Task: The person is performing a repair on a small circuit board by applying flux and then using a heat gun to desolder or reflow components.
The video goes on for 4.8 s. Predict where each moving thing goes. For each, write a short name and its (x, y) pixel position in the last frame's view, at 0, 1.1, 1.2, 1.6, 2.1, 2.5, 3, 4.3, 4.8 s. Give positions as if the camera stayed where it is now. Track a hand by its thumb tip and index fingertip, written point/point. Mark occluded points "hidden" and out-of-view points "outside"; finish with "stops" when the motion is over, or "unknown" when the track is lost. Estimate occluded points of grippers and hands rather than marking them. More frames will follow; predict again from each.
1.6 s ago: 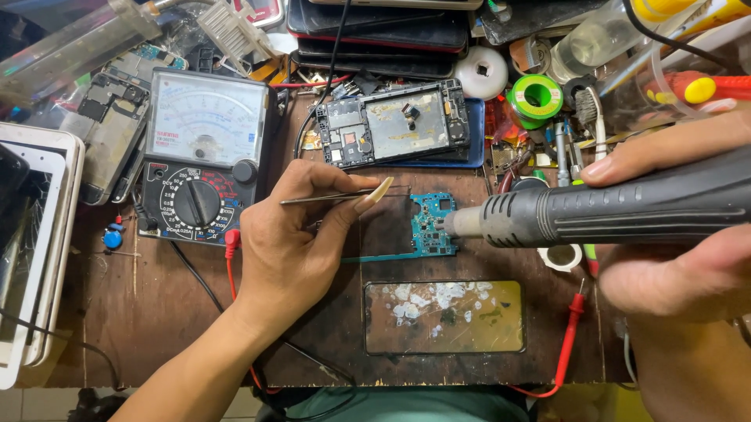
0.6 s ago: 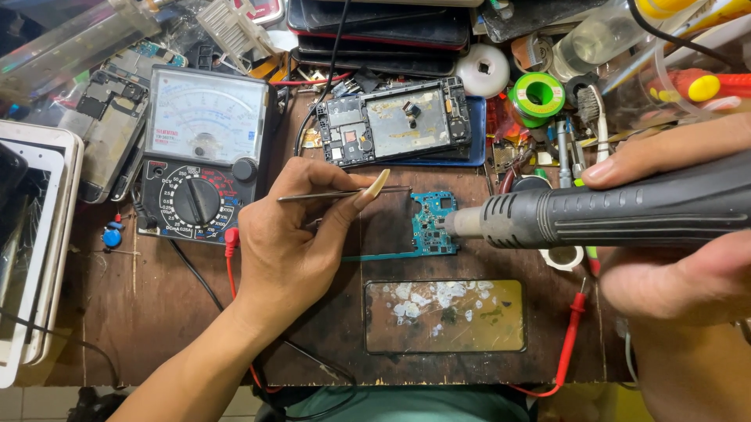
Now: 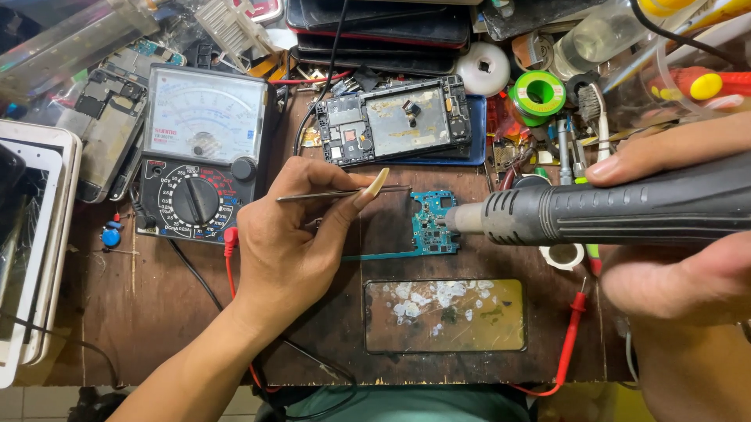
black hot air gun: (611, 212) (615, 212) (615, 211) (610, 212) (609, 214) (605, 215) (600, 215) (671, 231) (679, 214)
metal tweezers: (343, 193) (337, 202) (339, 212) (359, 232) (362, 230) (362, 231) (361, 230) (350, 224) (330, 210)
left hand: (363, 192)/(349, 191) (361, 203)/(347, 199) (366, 214)/(353, 208) (383, 234)/(373, 228) (386, 234)/(376, 225) (387, 234)/(376, 226) (384, 232)/(378, 224) (378, 226)/(364, 214) (354, 210)/(350, 197)
right hand: outside/(607, 191) outside/(614, 184) outside/(614, 182) outside/(612, 185) outside/(610, 188) outside/(607, 190) (742, 247)/(601, 190) (721, 246)/(691, 223) unknown

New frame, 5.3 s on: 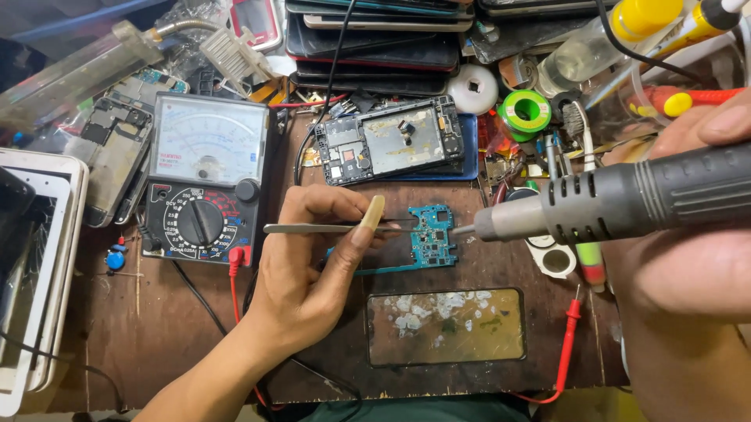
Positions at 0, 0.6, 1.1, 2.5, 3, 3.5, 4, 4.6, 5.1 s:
black hot air gun: (671, 192) (630, 207) (609, 210) (592, 209) (593, 212) stops
metal tweezers: (338, 229) (344, 218) (352, 232) (364, 247) stops
left hand: (369, 226)/(355, 216) (369, 219)/(349, 207) (376, 234)/(357, 223) (384, 246)/(369, 242) (385, 248)/(357, 218) (388, 248)/(373, 242) stops
right hand: outside/(719, 156) outside/(623, 198) (717, 223)/(569, 200) (694, 213)/(565, 184) (690, 220)/(564, 190) (690, 222)/(568, 190) (694, 219)/(566, 193) stops

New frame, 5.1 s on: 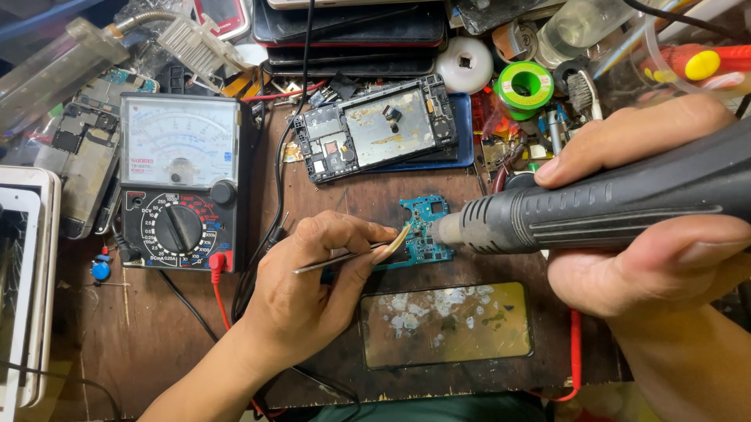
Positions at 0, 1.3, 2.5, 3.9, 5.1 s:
metal tweezers: (351, 256) (335, 254) (340, 248) (355, 258) (354, 261)
left hand: (376, 252)/(355, 243) (365, 248)/(344, 240) (378, 245)/(362, 229) (389, 258)/(372, 237) (390, 260)/(369, 239)
right hand: (716, 224)/(565, 190) (709, 235)/(575, 194) (703, 232)/(568, 187) (705, 252)/(681, 76) (698, 246)/(627, 110)

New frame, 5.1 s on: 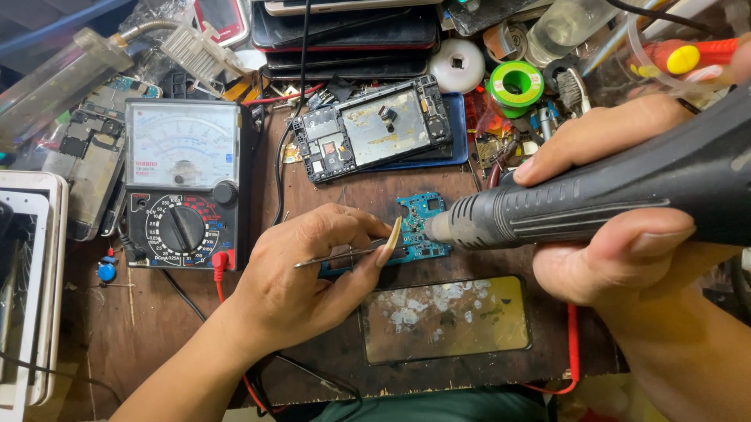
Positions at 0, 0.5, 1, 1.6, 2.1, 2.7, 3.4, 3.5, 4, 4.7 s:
right hand: (669, 221)/(607, 101) (666, 214)/(542, 169) (664, 213)/(540, 167) (659, 211)/(541, 176) (656, 188)/(564, 159) (656, 200)/(536, 167) (645, 203)/(538, 168) (644, 202)/(538, 167) (646, 203)/(535, 169) (645, 204)/(537, 175)

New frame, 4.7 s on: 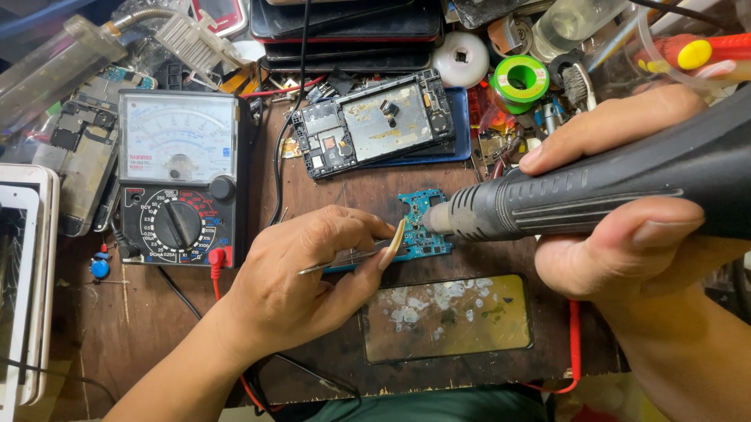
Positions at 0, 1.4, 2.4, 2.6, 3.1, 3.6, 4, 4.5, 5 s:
right hand: (667, 202)/(546, 171) (665, 203)/(553, 181) (664, 200)/(542, 169) (665, 200)/(544, 173) (660, 204)/(552, 189) (663, 206)/(561, 196) (657, 203)/(563, 199) (664, 209)/(552, 191) (650, 197)/(555, 193)

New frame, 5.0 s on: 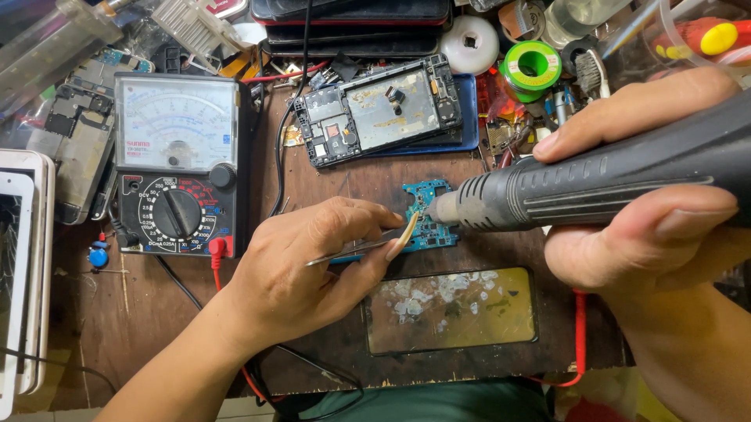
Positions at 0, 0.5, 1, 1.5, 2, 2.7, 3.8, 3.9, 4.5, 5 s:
right hand: (682, 186)/(570, 184) (690, 202)/(583, 177) (684, 196)/(587, 186) (683, 190)/(574, 186) (682, 194)/(575, 182) (683, 193)/(573, 178) (683, 200)/(569, 176) (682, 199)/(570, 179) (682, 206)/(581, 169) (683, 205)/(576, 174)

